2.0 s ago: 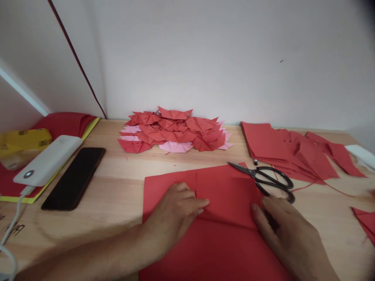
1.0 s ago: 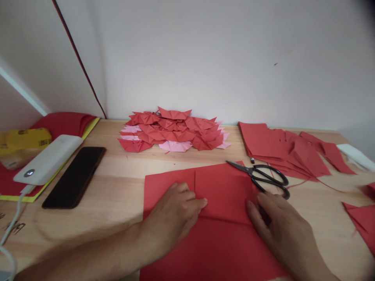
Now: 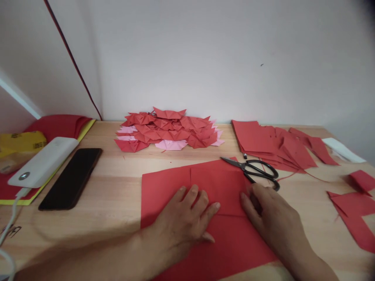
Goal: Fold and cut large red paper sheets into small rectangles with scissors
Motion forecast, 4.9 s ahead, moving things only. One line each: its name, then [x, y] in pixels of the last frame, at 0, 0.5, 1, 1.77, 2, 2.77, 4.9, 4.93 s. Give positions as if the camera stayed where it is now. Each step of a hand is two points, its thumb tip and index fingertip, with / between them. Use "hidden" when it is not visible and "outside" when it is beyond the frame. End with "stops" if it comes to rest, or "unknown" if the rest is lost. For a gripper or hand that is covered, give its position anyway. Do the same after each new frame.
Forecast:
small folded red paper: [218, 188] [220, 187] [220, 186] [222, 189] [223, 190] [215, 159] [217, 168] [217, 168]
left hand: [215, 241]/[216, 203] [215, 235]/[218, 207] [213, 231]/[217, 203] [194, 210]/[199, 208] [196, 213]/[195, 218] [193, 152]/[197, 143] [207, 167]/[208, 170] [207, 168]/[207, 171]
right hand: [243, 194]/[252, 205] [219, 248]/[217, 207] [227, 252]/[222, 215] [251, 236]/[240, 212] [245, 222]/[239, 209] unknown

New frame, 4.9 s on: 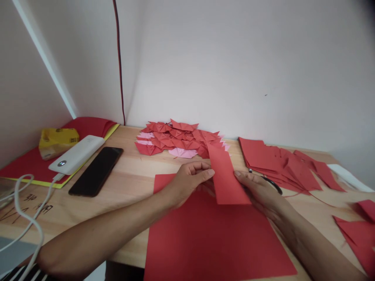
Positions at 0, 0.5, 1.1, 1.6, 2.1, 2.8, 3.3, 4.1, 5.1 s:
small folded red paper: [226, 176] [219, 169] [219, 168] [226, 196] [223, 200] [223, 202] [223, 203] [227, 202] [222, 160]
black-handled scissors: [267, 180] [267, 180] [267, 180] [267, 180] [267, 180] [267, 180] [267, 180] [267, 180] [274, 187]
left hand: [218, 172]/[217, 176] [207, 169]/[205, 173] [206, 170]/[201, 159] [214, 196]/[221, 192] [211, 203]/[219, 208] [210, 204]/[218, 208] [209, 205]/[218, 208] [211, 204]/[218, 207] [206, 165]/[204, 157]
right hand: [231, 173]/[227, 179] [232, 172]/[237, 190] [233, 172]/[233, 189] [246, 191]/[247, 194] [217, 232]/[226, 199] [219, 214]/[220, 184] [228, 203]/[228, 183] [226, 254]/[224, 215] [277, 191]/[275, 188]

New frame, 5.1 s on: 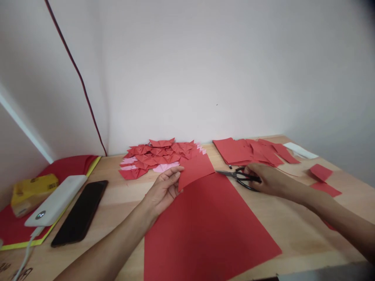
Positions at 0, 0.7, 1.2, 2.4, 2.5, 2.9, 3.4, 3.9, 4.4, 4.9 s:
small folded red paper: [195, 167] [181, 159] [181, 163] stops
black-handled scissors: [241, 177] [223, 167] [229, 174] [234, 174] [234, 174] [233, 175] [233, 174] [234, 174] [233, 175] [233, 177]
left hand: [183, 175]/[181, 168] [169, 162]/[167, 160] [172, 169]/[168, 163] stops
right hand: [252, 179]/[250, 178] [220, 163]/[214, 174] [237, 175]/[214, 209] [235, 173]/[219, 212] stops

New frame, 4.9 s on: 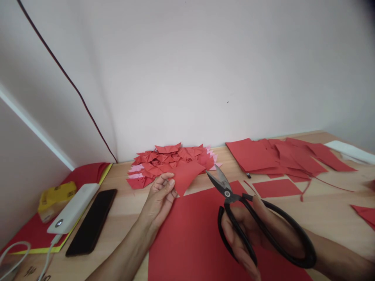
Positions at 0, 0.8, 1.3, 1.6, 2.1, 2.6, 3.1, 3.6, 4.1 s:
black-handled scissors: [248, 215] [248, 215] [248, 211] [248, 212] [242, 212] [245, 212] [241, 211] stops
left hand: [176, 182]/[172, 176] [175, 182]/[171, 176] [177, 182]/[174, 174] [181, 186]/[179, 173] [184, 191]/[182, 173] [183, 190]/[181, 172] [181, 190]/[179, 172] [183, 191]/[181, 173] [187, 195]/[186, 176]
right hand: [250, 192]/[230, 243] [247, 193]/[230, 243] [243, 186]/[230, 243] [243, 186]/[232, 245] [243, 194]/[220, 235] [244, 192]/[234, 237] [234, 195]/[231, 237] [243, 196]/[229, 241] [244, 193]/[226, 234]

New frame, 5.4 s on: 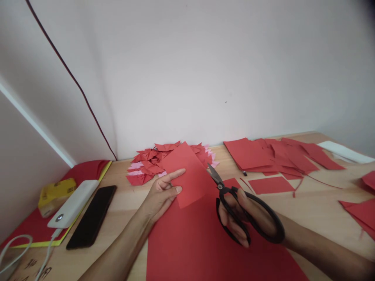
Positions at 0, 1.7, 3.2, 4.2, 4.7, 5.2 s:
small folded red paper: [189, 173] [189, 174] [195, 182] stops
left hand: [183, 189]/[183, 171] [184, 191]/[185, 174] [190, 197]/[192, 179] stops

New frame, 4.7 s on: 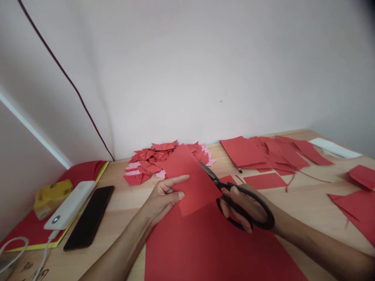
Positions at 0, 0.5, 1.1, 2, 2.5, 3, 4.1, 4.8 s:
left hand: [186, 195]/[188, 177] [186, 195]/[188, 179] [184, 198]/[188, 180] [182, 190]/[190, 176] [181, 188]/[189, 176] [182, 188]/[190, 179] [182, 189]/[189, 180] [180, 186]/[190, 179]
right hand: [227, 186]/[224, 217] [230, 185]/[226, 219] [232, 186]/[224, 220] [231, 181]/[220, 208] [230, 178]/[221, 209] [235, 182]/[217, 217] [232, 181]/[219, 216] [233, 182]/[226, 219]

